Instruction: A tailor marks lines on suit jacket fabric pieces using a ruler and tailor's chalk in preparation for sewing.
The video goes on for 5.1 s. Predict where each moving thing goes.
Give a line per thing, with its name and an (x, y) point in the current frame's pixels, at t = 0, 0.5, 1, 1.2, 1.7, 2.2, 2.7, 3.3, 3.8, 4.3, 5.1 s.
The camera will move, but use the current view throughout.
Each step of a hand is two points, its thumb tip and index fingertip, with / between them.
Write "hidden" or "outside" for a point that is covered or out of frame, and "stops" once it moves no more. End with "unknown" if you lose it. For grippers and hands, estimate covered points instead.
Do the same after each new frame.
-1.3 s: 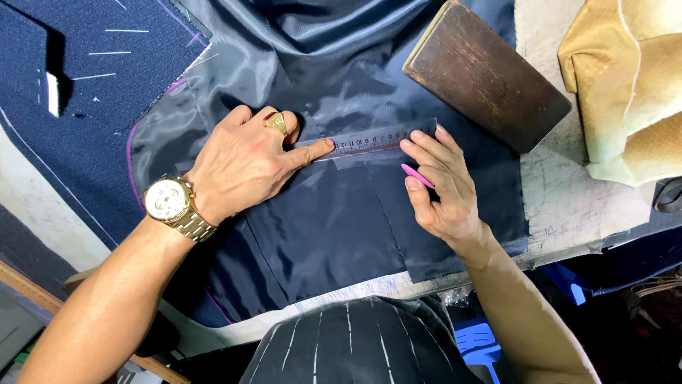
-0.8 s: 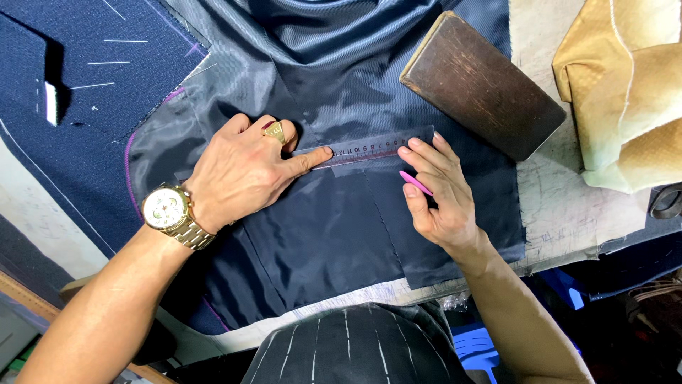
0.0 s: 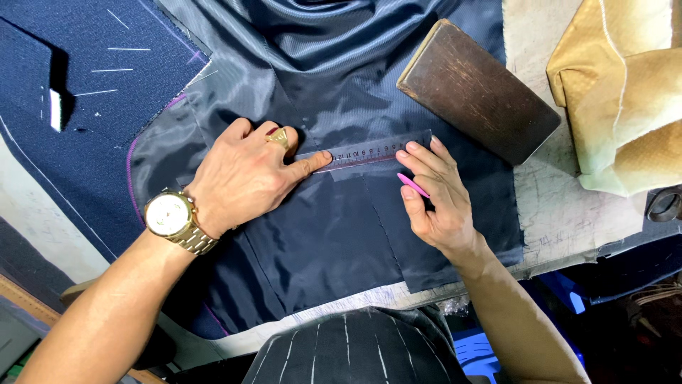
clear plastic ruler: (311, 163) (312, 167) (314, 161) (313, 165) (313, 165) (315, 164) (312, 165) (270, 156) stops
pink tailor's chalk: (413, 186) (411, 186) (415, 183) (384, 196) (342, 192) (340, 190) (402, 180) (405, 157) (401, 155) (399, 157) (386, 166)
left hand: (305, 163)/(332, 154) (330, 155)/(376, 152) (328, 153)/(352, 162) (320, 148)/(325, 164) (321, 154)/(320, 170) (319, 156)/(319, 171) (322, 157)/(335, 163) (348, 186)/(356, 169) stops
right hand: (407, 184)/(405, 177) (406, 186)/(404, 178) (404, 183)/(406, 179) (381, 197)/(387, 192) (344, 192)/(336, 186) (341, 188)/(334, 182) (410, 177)/(402, 175) (405, 157)/(397, 150) (401, 157)/(393, 146) (396, 161)/(390, 146) (386, 165)/(385, 167)

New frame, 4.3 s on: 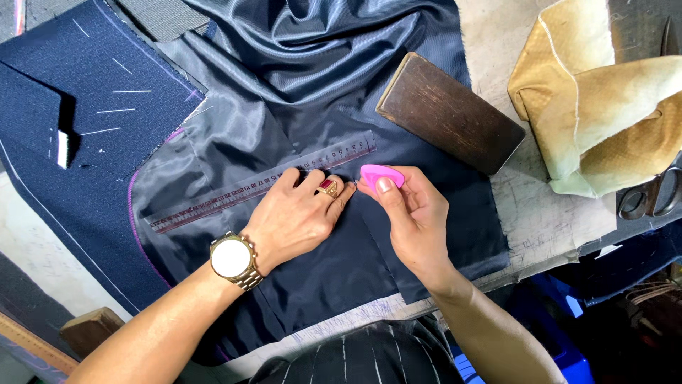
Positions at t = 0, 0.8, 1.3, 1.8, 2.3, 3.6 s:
pink tailor's chalk: (382, 177) (370, 185) (367, 189) (365, 188) (386, 168) (327, 269)
left hand: (337, 203)/(344, 189) (336, 202)/(342, 190) (336, 203)/(343, 190) (336, 202)/(343, 189) (336, 201)/(342, 189) (303, 271)/(311, 262)
right hand: (378, 181)/(372, 167) (370, 185)/(370, 186) (365, 186)/(365, 188) (365, 187)/(363, 187) (380, 165)/(377, 172) (332, 268)/(320, 262)

